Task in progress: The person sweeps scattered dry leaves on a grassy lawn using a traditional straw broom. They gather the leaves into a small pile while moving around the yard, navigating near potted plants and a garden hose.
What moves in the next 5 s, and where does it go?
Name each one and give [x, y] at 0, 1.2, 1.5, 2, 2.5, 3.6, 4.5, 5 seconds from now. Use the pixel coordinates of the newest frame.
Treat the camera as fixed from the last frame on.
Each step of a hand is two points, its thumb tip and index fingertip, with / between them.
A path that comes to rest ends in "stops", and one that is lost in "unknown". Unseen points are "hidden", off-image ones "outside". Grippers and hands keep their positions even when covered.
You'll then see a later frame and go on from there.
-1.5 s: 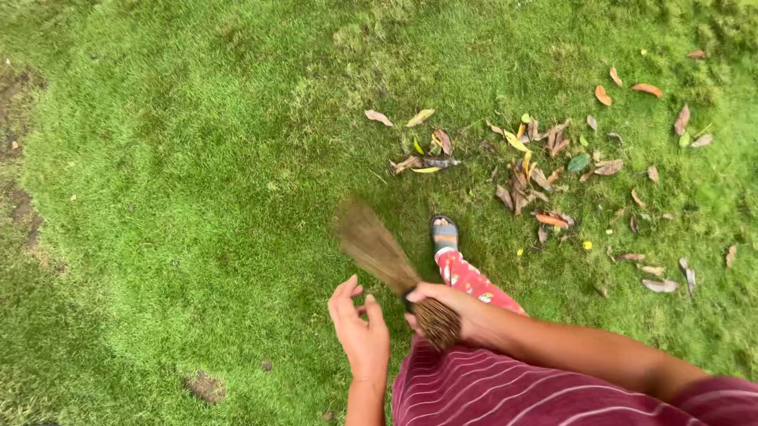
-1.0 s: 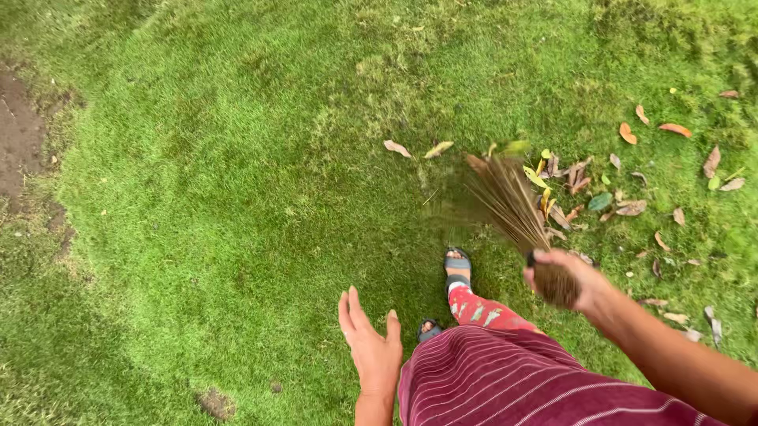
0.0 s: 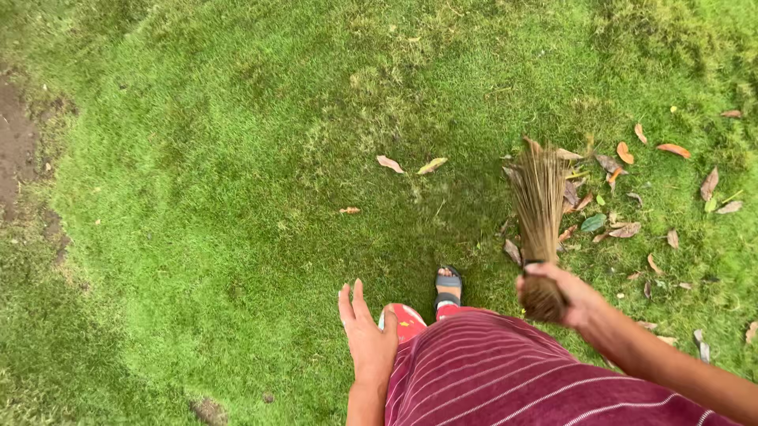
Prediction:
straw broom: [540, 227] [391, 192] [377, 163] [422, 203] [533, 229] [509, 241] [551, 273] [632, 273]
dry leaves: [583, 204] [522, 158] [522, 158] [522, 158] [579, 171] [615, 187] [615, 187] [628, 179]
left hand: [390, 309]/[355, 282] [323, 224]/[306, 195] [321, 228]/[306, 201] [341, 227]/[328, 200] [378, 242]/[366, 214] [433, 251]/[422, 220] [449, 254]/[439, 223] [451, 261]/[440, 231]
right hand: [531, 270]/[527, 270] [383, 220]/[383, 229] [398, 175]/[398, 189] [418, 231]/[416, 237] [518, 265]/[513, 270] [513, 270]/[502, 273] [583, 305]/[563, 306] [614, 321]/[597, 317]

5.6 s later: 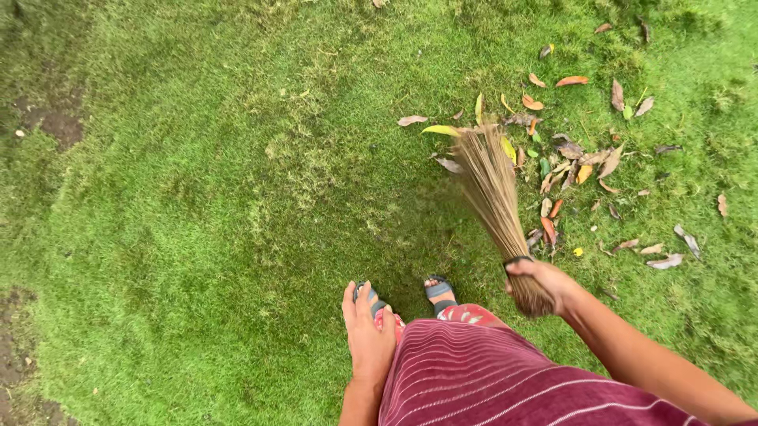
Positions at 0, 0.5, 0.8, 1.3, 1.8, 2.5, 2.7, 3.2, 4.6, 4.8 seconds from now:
straw broom: [502, 221] [515, 281] [547, 213] [495, 206] [402, 151] [481, 129] [497, 119] [345, 130] [516, 25] [479, 13]
dry leaves: [542, 156] [539, 159] [569, 153] [530, 142] [530, 142] [543, 133] [511, 122] [572, 157] stops
left hand: [386, 308]/[366, 283] [395, 295]/[373, 267] [381, 301]/[358, 276] [366, 267]/[347, 243] [332, 223]/[316, 202] [283, 189]/[272, 173] [289, 177]/[276, 159] [316, 149]/[303, 131] [353, 84]/[336, 70] [353, 65]/[336, 48]
right hand: [511, 266]/[508, 267] [548, 297]/[543, 302] [542, 266]/[538, 268] [516, 222]/[513, 227] [396, 196]/[396, 208] [476, 150]/[477, 158] [467, 162]/[470, 164] [374, 135]/[374, 148] [487, 73]/[487, 83] [470, 44]/[465, 55]

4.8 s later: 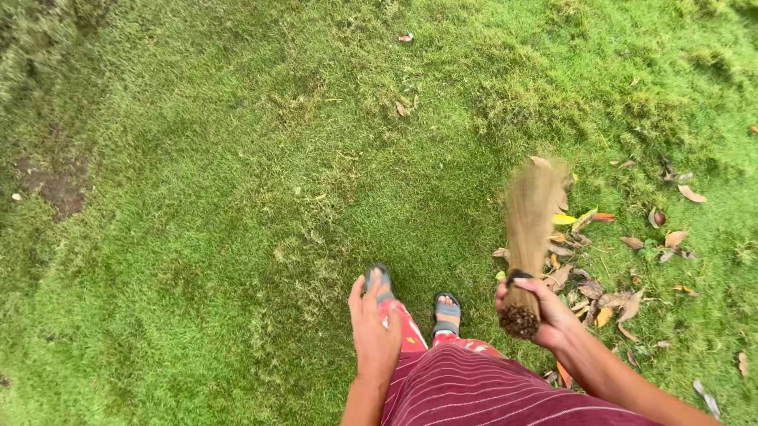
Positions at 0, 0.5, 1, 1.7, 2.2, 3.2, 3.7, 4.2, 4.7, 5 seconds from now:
straw broom: [527, 246] [344, 251] [362, 188] [396, 168] [334, 161] [339, 127] [420, 78] [402, 96] [499, 95] [449, 80]
left hand: [391, 306]/[374, 279] [339, 243]/[329, 220] [281, 233]/[275, 212] [260, 230]/[256, 212] [269, 212]/[267, 192] [288, 161]/[288, 146] [299, 143]/[299, 131] [331, 119]/[334, 112] [328, 102]/[330, 89] [330, 89]/[332, 73]
right hand: [517, 285]/[508, 280] [351, 265]/[348, 277] [330, 227]/[325, 232] [423, 180]/[417, 186] [324, 188]/[323, 191] [339, 151]/[338, 168] [441, 86]/[444, 96] [403, 113]/[405, 123] [491, 114]/[492, 125] [436, 99]/[433, 112]

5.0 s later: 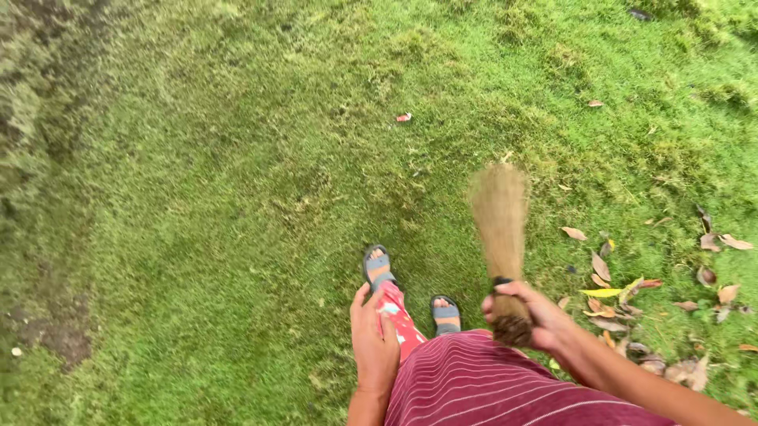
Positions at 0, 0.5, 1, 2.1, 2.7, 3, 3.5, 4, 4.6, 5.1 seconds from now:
straw broom: [505, 254] [350, 235] [402, 212] [341, 163] [450, 142] [386, 129] [448, 103] [406, 125] [503, 92] [475, 88]
left hand: [383, 315]/[381, 291] [327, 263]/[323, 241] [301, 234]/[299, 215] [277, 191]/[278, 173] [304, 161]/[304, 147] [318, 144]/[317, 126] [330, 141]/[329, 126] [350, 111]/[350, 95] [367, 98]/[368, 82] [385, 87]/[385, 71]
right hand: [498, 287]/[491, 288] [368, 245]/[365, 256] [388, 245]/[388, 247] [329, 194]/[330, 200] [444, 168]/[444, 174] [375, 156]/[376, 161] [439, 115]/[438, 124] [429, 140]/[425, 149] [468, 120]/[461, 133] [507, 93]/[493, 106]

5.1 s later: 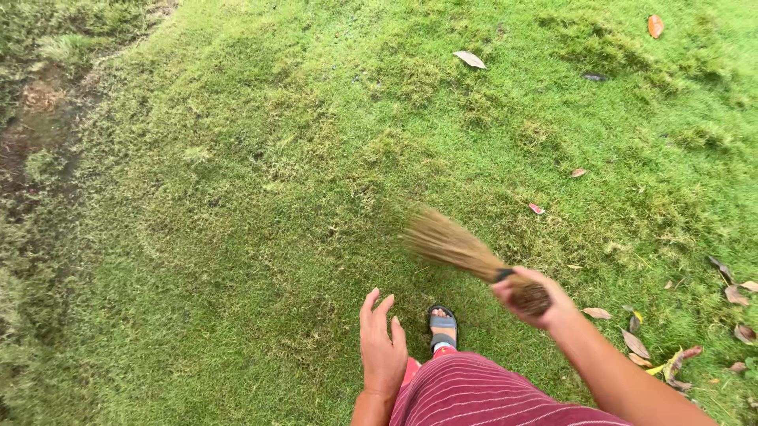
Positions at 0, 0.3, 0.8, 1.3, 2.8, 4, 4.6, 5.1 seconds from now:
straw broom: [478, 260] [573, 260] [453, 243] [563, 217] [587, 304] [654, 380] outside [681, 398]
dry leaves: [663, 361] [663, 361] [663, 361] [663, 361] [663, 361] [663, 361] outside outside
small red and white wrapper: [537, 208] [542, 205] [550, 200] [558, 194] [698, 228] stops
left hand: [394, 319]/[389, 297] [398, 309]/[395, 289] [411, 276]/[410, 255] [386, 240]/[387, 221] [522, 234]/[531, 219] [590, 271]/[604, 257] [615, 273]/[634, 241] [640, 304]/[663, 268]
right hand: [515, 269]/[502, 276] [553, 289]/[549, 290] [458, 271]/[453, 274] [602, 238]/[587, 241] [627, 337]/[606, 341] [663, 371]/[646, 368] outside [652, 415]/[633, 409]

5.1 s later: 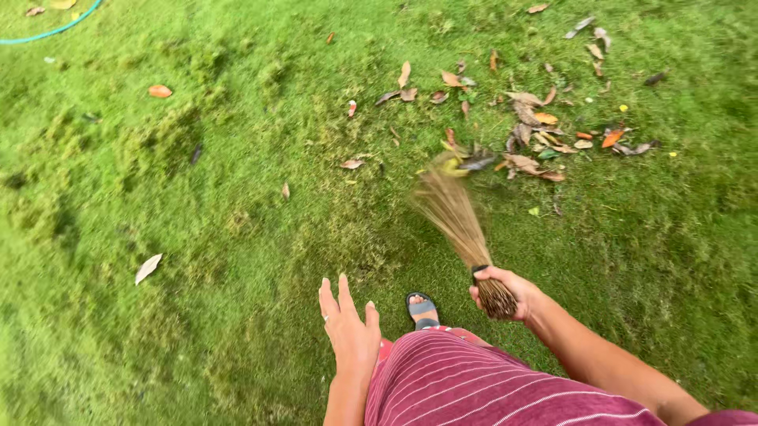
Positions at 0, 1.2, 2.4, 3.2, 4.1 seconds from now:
straw broom: [468, 239] [451, 189] [522, 191] [513, 170] [559, 140]
dry leaves: [521, 144] [515, 107] [460, 47] [457, 36] outside
left hand: [371, 304]/[341, 277] [396, 200]/[367, 155] [410, 156]/[404, 132] [428, 146]/[429, 122] [479, 129]/[474, 108]
right hand: [478, 274]/[477, 277] [481, 238]/[474, 245] [527, 256]/[524, 251] [527, 234]/[519, 236] [575, 197]/[561, 198]

